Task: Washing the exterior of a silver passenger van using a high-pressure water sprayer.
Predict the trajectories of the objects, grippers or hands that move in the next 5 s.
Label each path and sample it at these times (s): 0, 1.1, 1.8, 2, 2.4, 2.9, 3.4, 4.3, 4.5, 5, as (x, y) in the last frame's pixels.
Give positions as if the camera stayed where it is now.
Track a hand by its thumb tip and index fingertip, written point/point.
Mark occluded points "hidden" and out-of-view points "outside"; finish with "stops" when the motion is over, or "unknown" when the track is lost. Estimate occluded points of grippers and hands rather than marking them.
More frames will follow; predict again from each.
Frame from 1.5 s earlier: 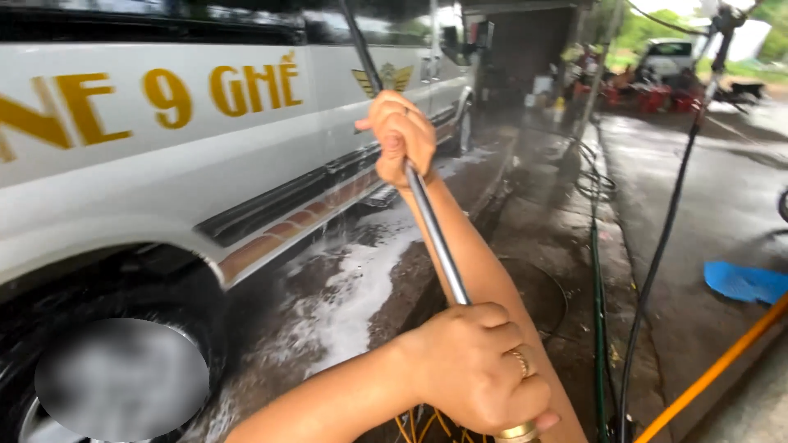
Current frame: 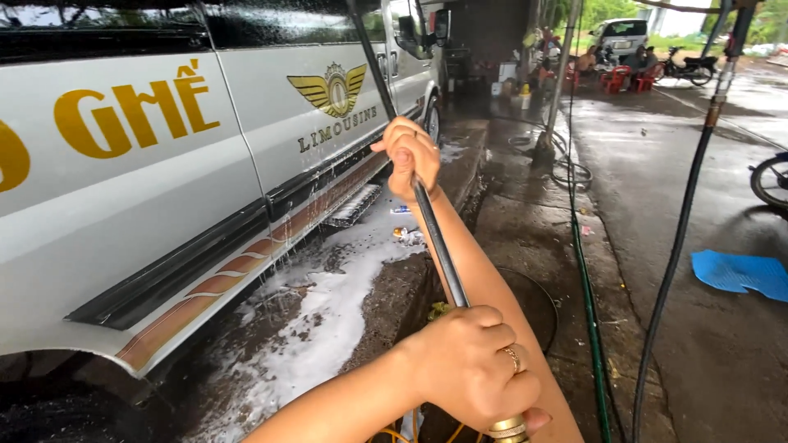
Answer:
metal pressure washer wand with brass fitting: (431, 221) (412, 220) (437, 210) (440, 209) (400, 238) (428, 278) (455, 390) (438, 371) (436, 339) (432, 289)
left hand: (540, 413)/(488, 385) (524, 402)/(484, 373) (530, 403)/(514, 380) (534, 402)/(511, 375) (540, 433)/(501, 409) outside outside outside (576, 414)/(532, 407) (533, 334)/(503, 331)
right hand: (400, 153)/(396, 162) (401, 176)/(391, 186) (422, 149)/(409, 160) (428, 155)/(417, 168) (376, 176)/(362, 193) (416, 239)/(402, 258) (427, 337)/(421, 360) (398, 336)/(402, 352) (399, 310)/(402, 325) (407, 273)/(410, 287)

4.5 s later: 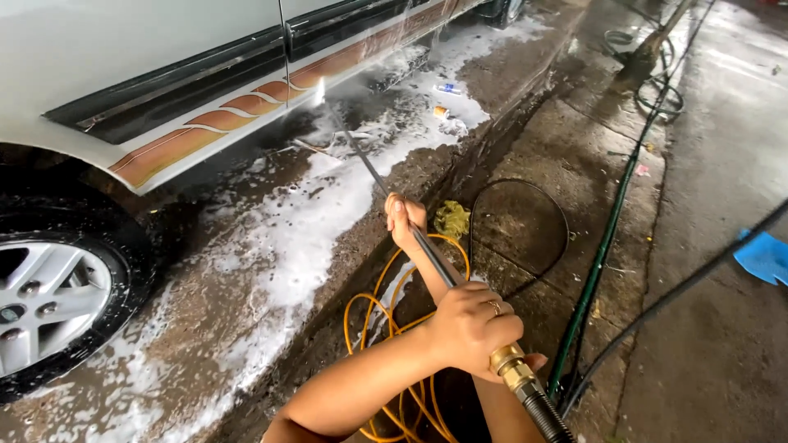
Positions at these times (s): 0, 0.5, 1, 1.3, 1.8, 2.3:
metal pressure washer wand with brass fitting: (424, 244) (441, 191) (451, 148) (461, 137) (494, 116) (537, 101)
left hand: (536, 361)/(494, 339) (529, 271)/(498, 257) (515, 201)/(493, 194) (511, 181)/(490, 174) (565, 162)/(540, 156) (601, 138)/(581, 133)
right hand: (398, 202)/(397, 218) (422, 166)/(420, 182) (440, 131)/(437, 148) (449, 118)/(442, 133) (474, 101)/(471, 116) (516, 84)/(507, 100)

